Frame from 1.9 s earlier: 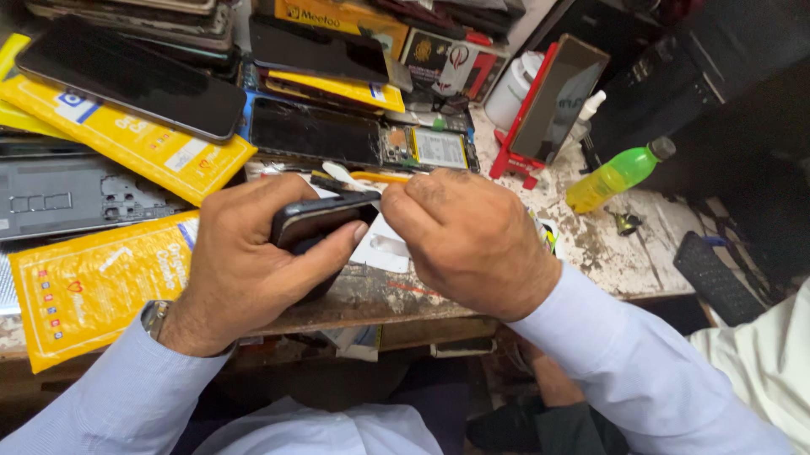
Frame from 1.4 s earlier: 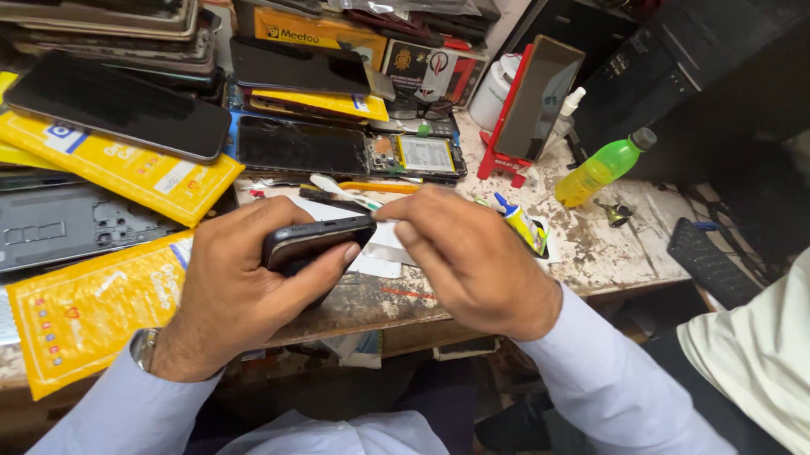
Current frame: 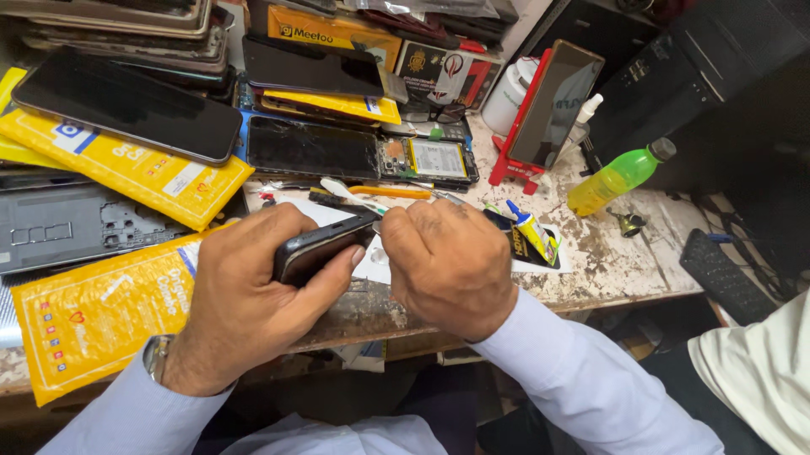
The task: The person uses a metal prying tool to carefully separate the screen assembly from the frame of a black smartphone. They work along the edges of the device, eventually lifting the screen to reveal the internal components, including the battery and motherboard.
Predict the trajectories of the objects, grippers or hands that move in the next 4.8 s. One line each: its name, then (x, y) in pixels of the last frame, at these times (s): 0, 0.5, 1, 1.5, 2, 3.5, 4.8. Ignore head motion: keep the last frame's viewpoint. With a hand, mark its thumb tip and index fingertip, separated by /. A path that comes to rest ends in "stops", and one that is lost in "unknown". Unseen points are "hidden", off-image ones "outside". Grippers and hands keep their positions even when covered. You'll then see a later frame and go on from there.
black smartphone: (324, 246) (333, 260) (341, 251) (349, 257) (350, 255) (356, 255) (289, 210)
thin metal prying tool: (377, 229) (394, 241) (425, 238) (414, 245) (404, 241) hidden (387, 310)
left hand: (354, 255)/(319, 253) (358, 275)/(330, 260) (352, 284)/(359, 251) (360, 289)/(367, 254) (360, 288)/(368, 252) (381, 333)/(366, 183) (277, 230)/(310, 180)
right hand: (396, 236)/(394, 224) (400, 254)/(416, 250) (445, 243)/(438, 233) (429, 248)/(427, 241) (420, 249)/(422, 243) (431, 244)/(424, 242) (399, 321)/(390, 317)

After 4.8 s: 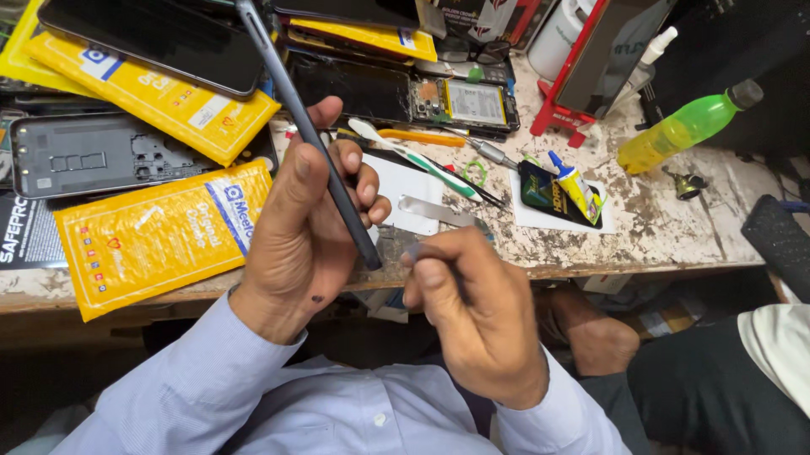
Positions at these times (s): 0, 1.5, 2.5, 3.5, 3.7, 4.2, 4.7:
black smartphone: (311, 136) (343, 167) (340, 163) (312, 177) (316, 176) (326, 167) (313, 156)
thin metal prying tool: (415, 253) (399, 285) hidden (371, 263) (371, 261) (381, 235) (388, 239)
left hand: (298, 156)/(335, 105) (356, 232)/(340, 134) (377, 230)/(324, 132) (307, 207)/(313, 134) (315, 207)/(317, 133) (338, 200)/(320, 132) (344, 198)/(301, 116)
right hand: (428, 265)/(418, 261) (400, 286)/(418, 303) (390, 281)/(406, 282) (385, 261)/(388, 273) (384, 260)/(388, 271) (385, 241)/(392, 245) (383, 235)/(396, 236)

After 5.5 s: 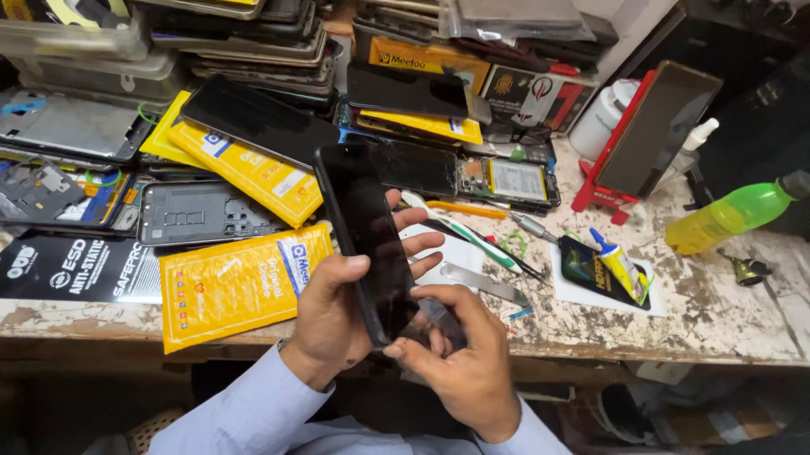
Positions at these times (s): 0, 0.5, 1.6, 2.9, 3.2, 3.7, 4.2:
black smartphone: (367, 240) (385, 222) (367, 236) (353, 241) (347, 236) (382, 289) (374, 286)
thin metal prying tool: (438, 316) (456, 307) (425, 340) (424, 331) (443, 299) (471, 313) (459, 317)
left hand: (360, 259)/(399, 193) (374, 242)/(361, 185) (414, 294)/(363, 192) (403, 309)/(352, 218) (408, 301)/(310, 211) (388, 281)/(373, 228) (386, 286)/(374, 240)
right hand: (392, 345)/(416, 297) (432, 313)/(439, 270) (424, 334)/(434, 321) (422, 328)/(434, 312) (449, 309)/(454, 292) (450, 300)/(449, 282) (437, 312)/(443, 299)

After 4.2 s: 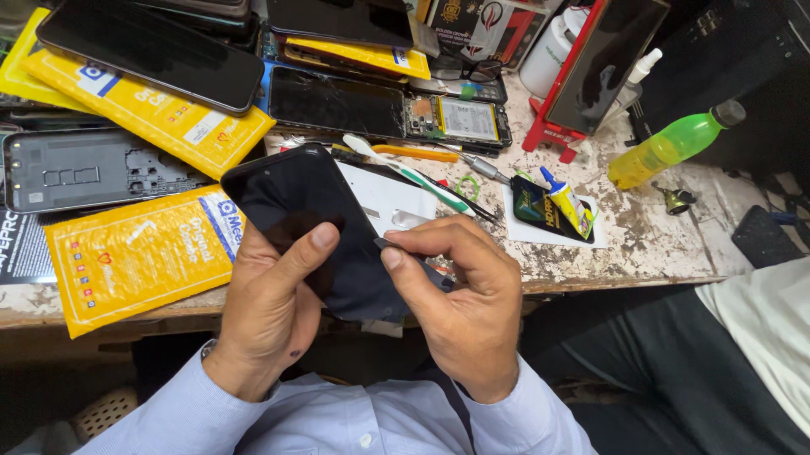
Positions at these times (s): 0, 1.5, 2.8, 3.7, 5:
black smartphone: (316, 233) (314, 254) (312, 254) (330, 272) (301, 262)
thin metal prying tool: (415, 262) (390, 260) hidden (375, 249) (389, 245)
left hand: (331, 232)/(313, 179) (318, 241)/(313, 199) (300, 226)/(301, 218) (313, 239)/(308, 228) (283, 243)/(260, 248)
right hand: (391, 257)/(396, 242) (396, 277)/(412, 267) (371, 269)/(380, 254) (387, 262)/(388, 247) (398, 254)/(394, 236)

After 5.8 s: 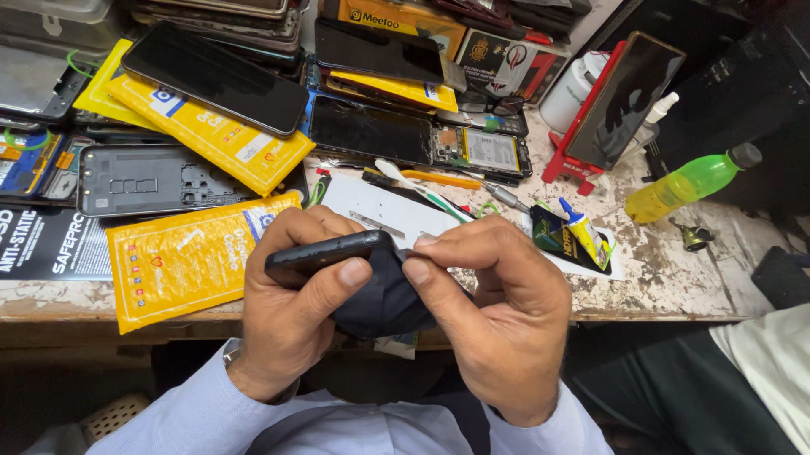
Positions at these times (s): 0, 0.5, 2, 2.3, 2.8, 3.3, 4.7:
black smartphone: (348, 272) (329, 263) (359, 245) (357, 244) (361, 252) (381, 257) (343, 174)
thin metal prying tool: (405, 255) (390, 243) (432, 233) (431, 233) (430, 244) (450, 253) hidden
left hand: (361, 269)/(334, 264) (368, 265)/(333, 260) (390, 260)/(368, 246) (389, 259)/(367, 244) (394, 265)/(370, 251) (412, 276)/(379, 262) (377, 193)/(319, 118)
right hand: (413, 271)/(429, 254) (385, 248)/(403, 245) (440, 236)/(434, 233) (437, 236)/(435, 230) (442, 254)/(441, 234) (458, 266)/(461, 257) (407, 283)/(412, 242)

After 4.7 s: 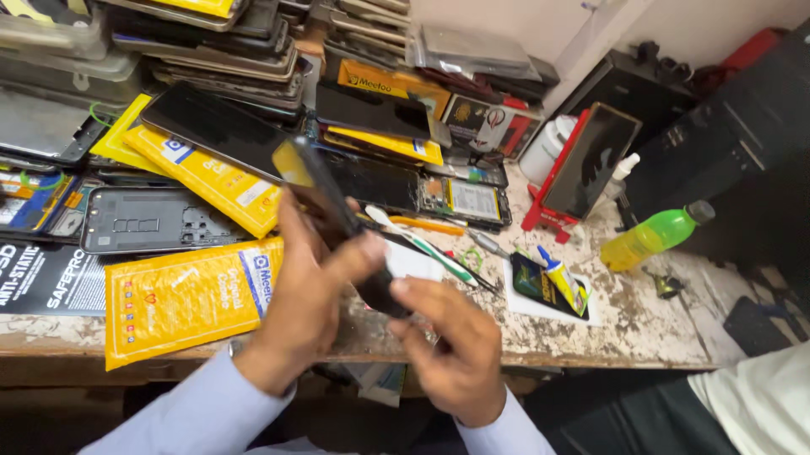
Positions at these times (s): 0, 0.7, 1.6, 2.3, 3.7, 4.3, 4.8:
black smartphone: (342, 225) (338, 238) (347, 231) (330, 280) (348, 243) (350, 258) (355, 266)
thin metal prying tool: hidden hidden (381, 371) (412, 358) (404, 337) (413, 264) (381, 269)
left hand: (371, 242)/(323, 176) (365, 260)/(329, 203) (373, 263)/(330, 189) (331, 354)/(376, 189) (390, 301)/(328, 188) (387, 313)/(333, 195) (394, 326)/(356, 212)
right hand: (396, 324)/(401, 286) (395, 332)/(380, 283) (406, 309)/(411, 264) (379, 351)/(359, 305) (370, 319)/(399, 319) (412, 275)/(402, 255) (391, 272)/(388, 278)

